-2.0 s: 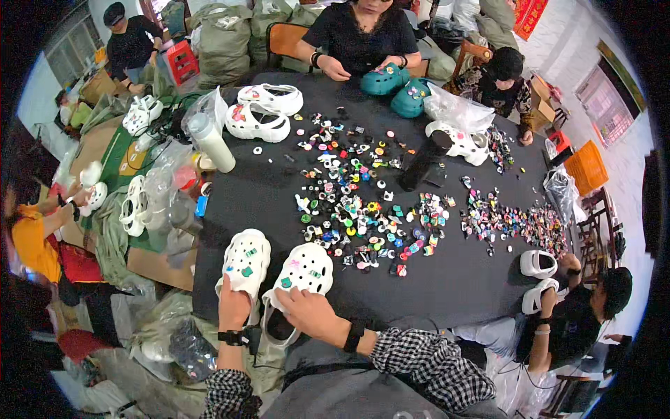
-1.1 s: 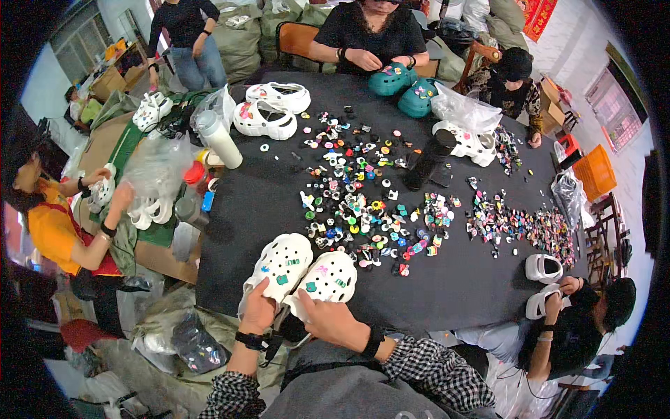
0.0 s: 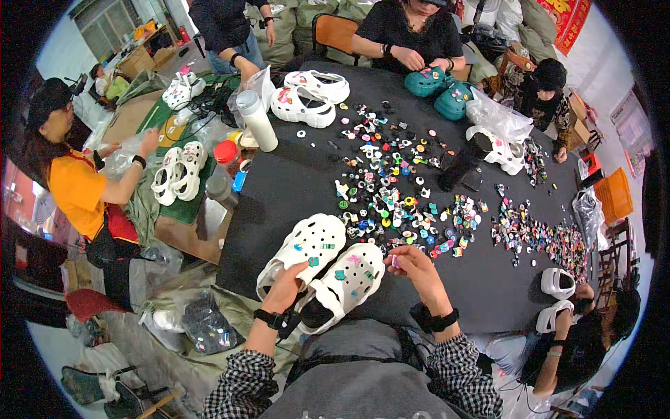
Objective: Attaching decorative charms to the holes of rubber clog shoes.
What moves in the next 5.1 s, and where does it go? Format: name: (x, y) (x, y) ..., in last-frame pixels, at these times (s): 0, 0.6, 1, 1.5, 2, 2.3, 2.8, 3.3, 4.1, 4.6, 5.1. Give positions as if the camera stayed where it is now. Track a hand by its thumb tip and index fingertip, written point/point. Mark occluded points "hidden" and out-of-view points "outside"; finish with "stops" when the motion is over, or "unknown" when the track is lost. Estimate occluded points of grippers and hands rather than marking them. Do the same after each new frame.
small pink bow charm: (395, 261) (370, 251) (363, 247) (352, 241) (331, 233) (329, 233) (326, 233) (321, 233) (328, 240) (322, 241) (326, 248)
left hand: (303, 273)/(309, 264) (310, 266)/(312, 263) (311, 268)/(314, 261) (314, 270)/(317, 262) (314, 267)/(319, 264) (315, 268)/(318, 266) (317, 269)/(321, 262) (314, 270)/(319, 265) (323, 274)/(323, 267) (313, 265)/(322, 266) (321, 267)/(332, 267)
right hand: (398, 258)/(393, 256) (373, 254)/(370, 251) (364, 247)/(362, 246) (355, 241)/(352, 241) (333, 233)/(335, 231) (331, 230)/(332, 227) (324, 235)/(329, 229) (319, 236)/(324, 232) (325, 240)/(331, 233) (324, 242)/(328, 236) (326, 249)/(331, 242)

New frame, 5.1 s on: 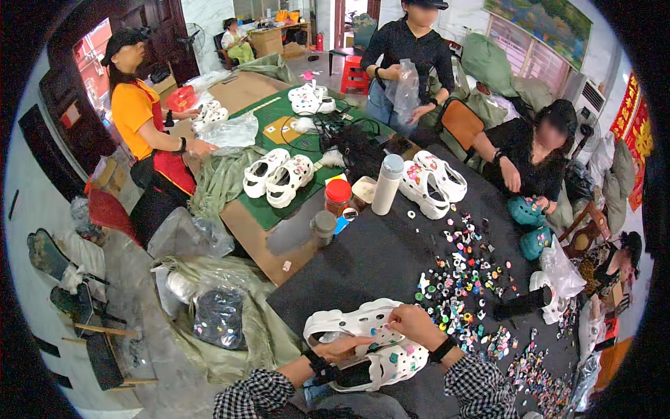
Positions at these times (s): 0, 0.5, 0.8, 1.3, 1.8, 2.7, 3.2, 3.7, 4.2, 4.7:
left hand: (375, 339)/(379, 341) (363, 352)/(367, 346) (373, 345)/(378, 337) (365, 349)/(365, 350) (362, 349)/(365, 352) (365, 355)/(366, 343) (365, 357)/(365, 344) (357, 356)/(359, 341) (364, 352)/(364, 355) (365, 348)/(365, 343)
right hand: (388, 326)/(394, 323) (388, 327)/(394, 323) (390, 326)/(395, 323) (387, 329)/(393, 324) (387, 328)/(390, 293) (385, 332)/(392, 308) (386, 331)/(391, 306) (387, 334)/(389, 308) (387, 332)/(391, 306) (388, 332)/(396, 305)

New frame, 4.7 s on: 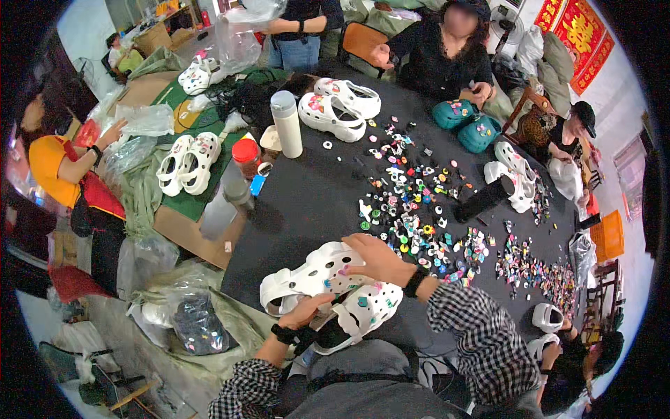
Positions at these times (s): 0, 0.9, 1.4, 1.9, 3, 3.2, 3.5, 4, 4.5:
white rubber clog with charms: (360, 314) (345, 304) (350, 298) stops
small pink bow charm: (343, 271) (313, 254) stops
left hand: (333, 299)/(333, 292) (292, 263)/(315, 260) (285, 268)/(301, 269) (278, 270)/(307, 271) (265, 310)/(269, 299) (289, 323)/(278, 303) (320, 323)/(304, 296) (316, 324)/(306, 298) (311, 315)/(307, 295)
right hand: (347, 273)/(343, 243) (364, 283)/(369, 265) (308, 331)/(302, 285) (314, 312)/(297, 288) (310, 301)/(306, 279) (310, 304)/(307, 282) (316, 319)/(318, 285) (307, 329)/(295, 308) (310, 340)/(295, 315)

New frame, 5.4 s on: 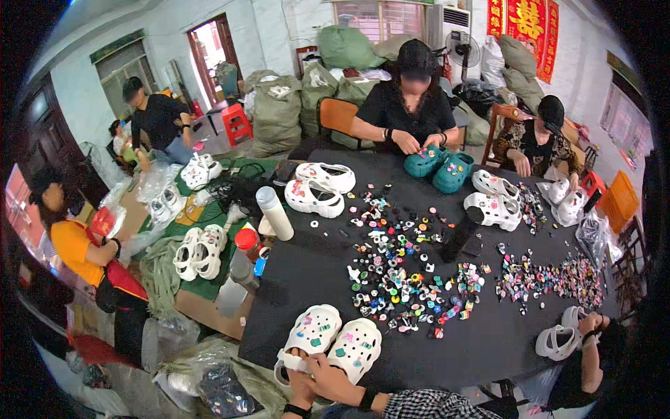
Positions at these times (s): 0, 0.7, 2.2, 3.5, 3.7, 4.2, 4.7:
left hand: (316, 365)/(307, 353) (316, 363)/(304, 353) (315, 360)/(302, 344) outside outside outside outside
right hand: (304, 380)/(306, 359) (307, 376)/(304, 349) (319, 383)/(302, 359) (340, 340)/(332, 323) (337, 335)/(327, 321) (341, 328)/(333, 314) (335, 334)/(326, 318)

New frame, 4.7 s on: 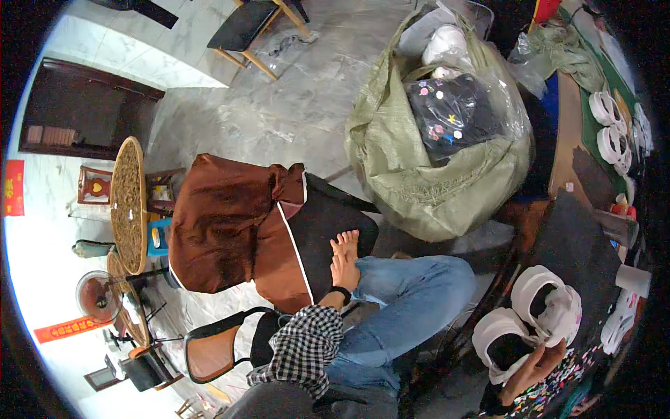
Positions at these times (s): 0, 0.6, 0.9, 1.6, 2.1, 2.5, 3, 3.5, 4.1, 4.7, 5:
white rubber clog with charms: (546, 304) (550, 304) (552, 307) (549, 305) (549, 307) (548, 306) (546, 304) (545, 302) (556, 309) (565, 320) (557, 308)
left hand: (354, 266)/(348, 238) (360, 256)/(355, 234) (365, 264)/(361, 235) (361, 262)/(353, 231) (364, 266)/(354, 235) unknown
right hand: (546, 346)/(562, 337) (552, 342)/(566, 335) (552, 347)/(568, 340) (548, 346)/(563, 337) (549, 348)/(564, 338) (547, 347)/(564, 337) (546, 345)/(561, 336) (538, 335)/(556, 326) (527, 327)/(544, 319) (532, 329)/(548, 322) (517, 321)/(538, 313)

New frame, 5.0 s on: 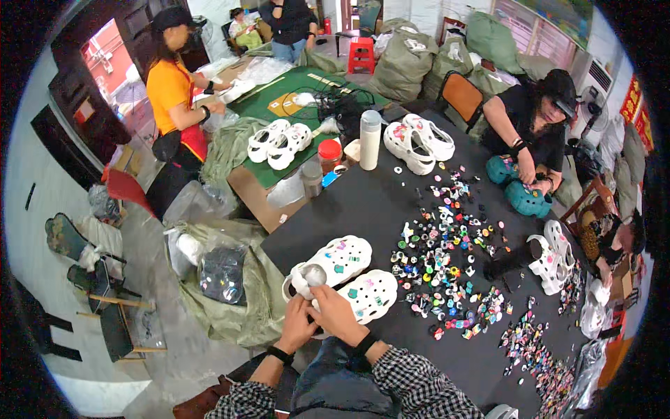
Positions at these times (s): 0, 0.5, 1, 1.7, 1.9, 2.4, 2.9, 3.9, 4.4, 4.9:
white rubber clog with charms: (331, 265) (330, 262) (329, 248) stops
small pink bow charm: (340, 246) (340, 243) (337, 230) (330, 228) (335, 227) (336, 229) stops
left hand: (316, 316)/(312, 297) (315, 304)/(315, 296) (313, 290)/(316, 276) (307, 285)/(313, 272) (306, 283)/(312, 268) (308, 287)/(313, 273) (308, 290)/(316, 275) (310, 289)/(313, 276) stops
right hand: (310, 308)/(313, 290) (305, 302)/(310, 288) (306, 297)/(311, 275) (416, 327)/(421, 314) (425, 325)/(431, 314) (424, 281)/(423, 279) (424, 291)/(428, 285) (428, 289)/(429, 283) (418, 283)/(424, 276) (420, 281)/(424, 273)

